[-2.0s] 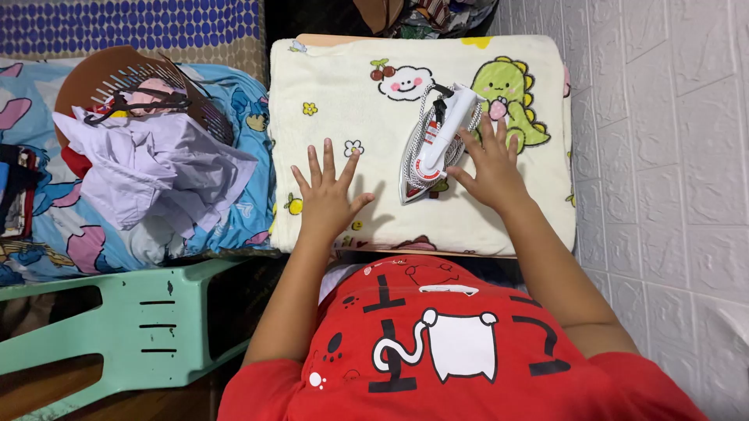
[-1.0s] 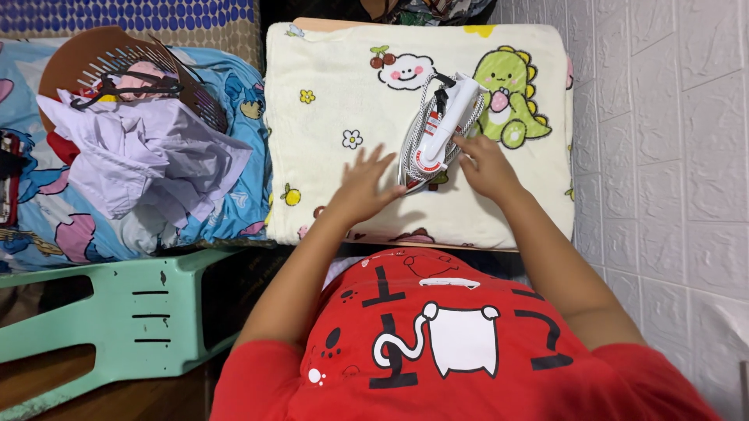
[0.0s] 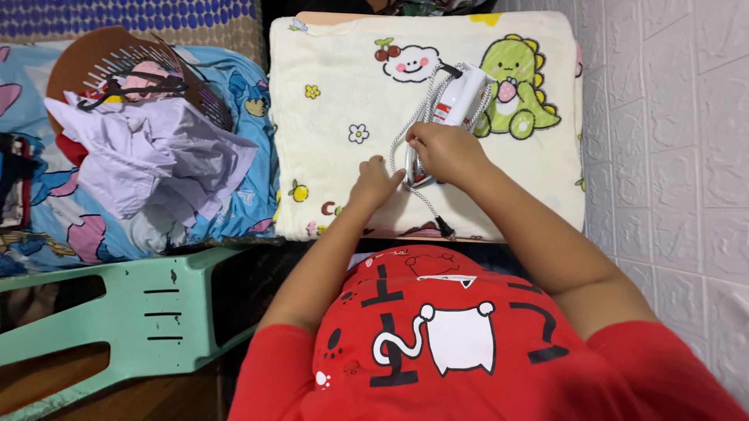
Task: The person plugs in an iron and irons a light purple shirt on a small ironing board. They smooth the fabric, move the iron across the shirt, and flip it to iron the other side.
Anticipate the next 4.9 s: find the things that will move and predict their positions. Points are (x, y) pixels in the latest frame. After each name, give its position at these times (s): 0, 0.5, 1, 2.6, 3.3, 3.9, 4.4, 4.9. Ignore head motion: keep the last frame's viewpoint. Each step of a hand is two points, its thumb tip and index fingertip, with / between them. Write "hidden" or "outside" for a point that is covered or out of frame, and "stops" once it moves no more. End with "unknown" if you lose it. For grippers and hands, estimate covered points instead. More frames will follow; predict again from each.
braided power cord with black plug: (400, 158) (399, 116) (446, 191) (399, 45) (530, 56) (574, 79) (532, 104) (591, 45)
left hand: (403, 173)/(378, 158) (402, 135)/(410, 139) (381, 196)/(387, 203) (292, 134)/(305, 136) (480, 29)/(480, 21) (503, 111)/(549, 76) (454, 23)/(430, 13) (421, 18)/(424, 7)
right hand: (412, 142)/(412, 141) (408, 92)/(396, 97) (514, 191)/(530, 198) outside (495, 140)/(506, 116) (516, 124)/(506, 111) (566, 236)/(561, 236) (598, 162)/(585, 152)

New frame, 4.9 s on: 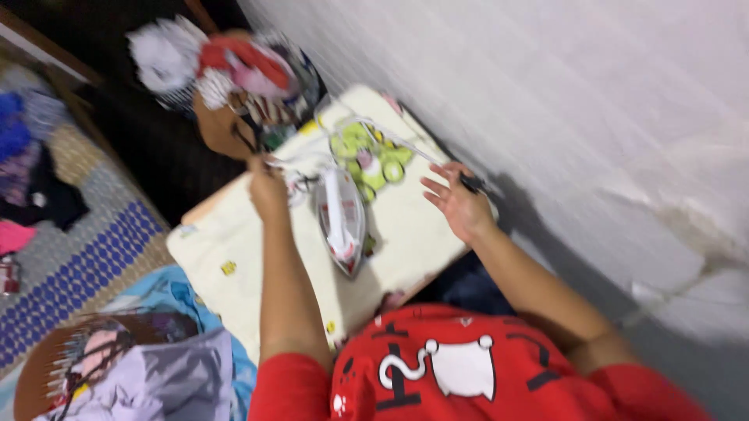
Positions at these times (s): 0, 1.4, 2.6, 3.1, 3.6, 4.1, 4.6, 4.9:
white and red clothes iron: (341, 218) (341, 218) (341, 218) (342, 226) (325, 257) (336, 262) (346, 259) (358, 252)
braided power cord with black plug: (369, 126) (411, 231) (477, 207) stops
left hand: (274, 169)/(270, 162) (569, 277)/(561, 265) (405, 257)/(408, 249) (335, 284)/(335, 275) (350, 267)/(316, 245) (345, 265)/(328, 242) (340, 254)/(337, 241) (347, 242)/(346, 229)
right hand: (456, 169)/(444, 167) (606, 235)/(587, 245) (478, 247)/(477, 245) (366, 211)/(352, 211) (366, 243)/(359, 227) (381, 244)/(374, 229) (387, 243)/(382, 230) (393, 236)/(391, 223)

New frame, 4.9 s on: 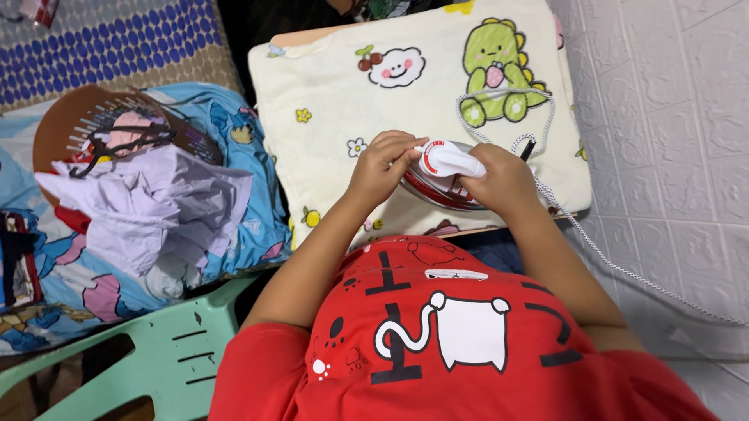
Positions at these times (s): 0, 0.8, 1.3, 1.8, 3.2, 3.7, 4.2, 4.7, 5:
white and red clothes iron: (451, 173) (535, 121) (461, 119) (459, 121) (451, 118) (456, 116) (537, 135) (545, 125) (545, 125)
braided power cord with black plug: (550, 196) (550, 196) (550, 196) (540, 176) (575, 164) (579, 199) stops
left hand: (420, 153)/(426, 138) (441, 158)/(439, 143) (486, 160)/(483, 120) (493, 161)/(498, 117) (505, 155)/(513, 137) (510, 167)/(525, 144) (398, 195)/(376, 169) (334, 189)/(322, 169) (185, 221)/(158, 218)
right hand: (464, 172)/(470, 158) (551, 120)/(561, 120) (480, 119)/(474, 115) (565, 136)/(578, 117) (737, 175)/(742, 172) (491, 134)/(488, 123) (584, 124)/(567, 120) (614, 89)/(630, 71) (318, 201)/(307, 183)

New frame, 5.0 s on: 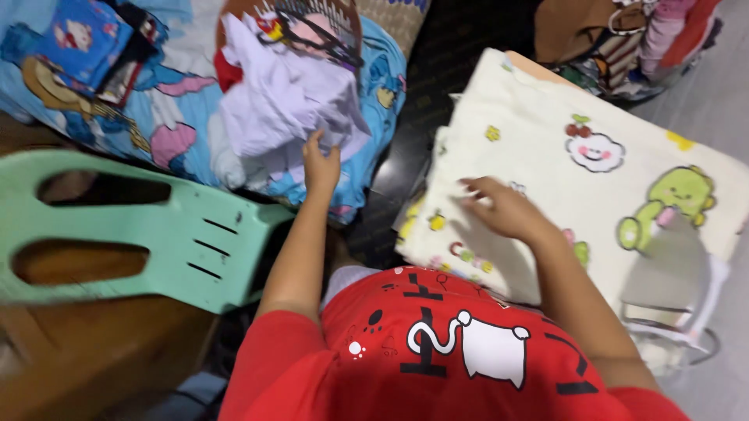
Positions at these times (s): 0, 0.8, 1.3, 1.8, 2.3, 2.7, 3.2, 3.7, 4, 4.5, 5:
light purple shirt: (287, 103) (192, 150) (136, 130) (132, 155) (170, 213) (183, 213) (218, 175) (405, 139) (526, 123) (578, 199) (573, 207)
black clothes hanger: (314, 37) (314, 37) (314, 37) (322, 121) (264, 171) (257, 155) stops
left hand: (336, 148)/(320, 131) (88, 134)/(122, 113) (39, 101)/(82, 72) (29, 179)/(50, 144) (157, 229)/(173, 220) (165, 227)/(183, 218) (142, 164)/(161, 148) (344, 129)/(360, 123) (590, 169)/(579, 167) (620, 321)/(633, 288) (593, 313)/(611, 306)
right hand: (469, 205)/(465, 185) (279, 161)/(280, 114) (280, 176)/(274, 167) (340, 115)/(338, 107) (241, 168)/(249, 173) (217, 183)/(212, 169) (272, 152)/(275, 153) (474, 116)/(481, 109) (544, 197)/(533, 181) (614, 178)/(603, 164) (588, 180)/(573, 172)

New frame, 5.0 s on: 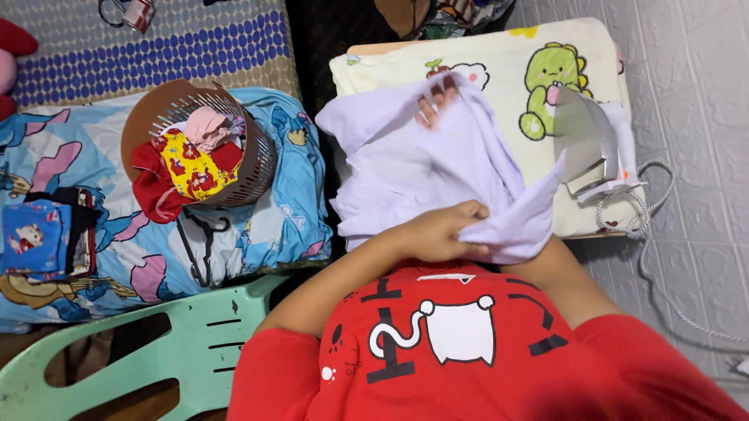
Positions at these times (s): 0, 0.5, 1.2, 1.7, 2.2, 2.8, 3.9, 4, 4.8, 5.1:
light purple shirt: (433, 170) (398, 152) (327, 144) (282, 186) (350, 177) (245, 203) (215, 237) (211, 238) (317, 267) (490, 317)
left hand: (480, 250)/(490, 237) (281, 151)/(286, 154) (245, 203)/(238, 193) (303, 195)/(312, 178) (392, 227)/(411, 231) (98, 315)/(125, 248) (96, 313)/(109, 282) (109, 317)/(105, 298) (216, 343)/(224, 321) (398, 384)/(414, 370)
right hand: (436, 141)/(424, 140) (565, 94)/(541, 95) (404, 85)/(381, 68) (293, 226)/(284, 221) (298, 189)/(291, 192) (400, 98)/(388, 97) (373, 175)/(355, 139) (377, 143)/(366, 111) (497, 196)/(495, 190) (738, 267)/(733, 270)

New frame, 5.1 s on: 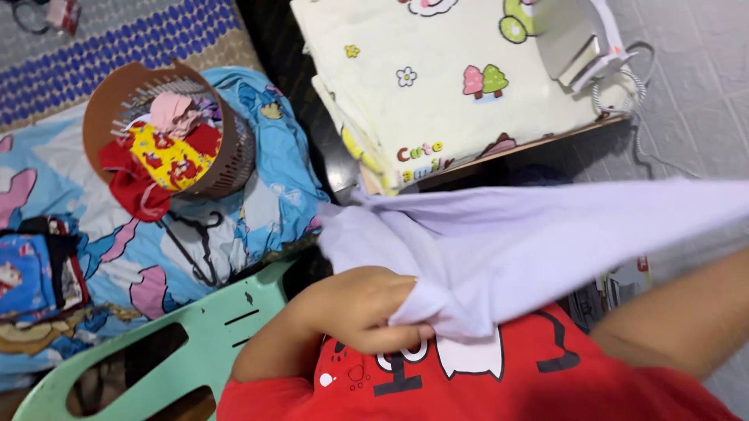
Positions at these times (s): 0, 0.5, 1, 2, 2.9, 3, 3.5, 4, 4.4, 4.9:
white and red clothes iron: (579, 41) (579, 41) (579, 41) (579, 41) (579, 41) (579, 41) (579, 41) (579, 41) (579, 41) outside
light purple shirt: (491, 251) (562, 143) (468, 43) (444, 84) (438, 85) (443, 88) (439, 85) (441, 73) (419, 69) (419, 69)
left hand: (418, 334)/(430, 317) (472, 156)/(482, 116) (350, 8)/outside (415, 146)/(414, 124) (357, 20)/(314, 6) (358, 20)/(315, 3) (324, 39)/(319, 36) (422, 42)/(408, 13) (466, 38)/(464, 8) (489, 20)/(490, 10)
right hand: (708, 136)/(704, 141) (708, 31)/(697, 41) outside (575, 131)/(586, 133) outside outside outside outside (602, 19)/(594, 16) (600, 9)/(609, 4)

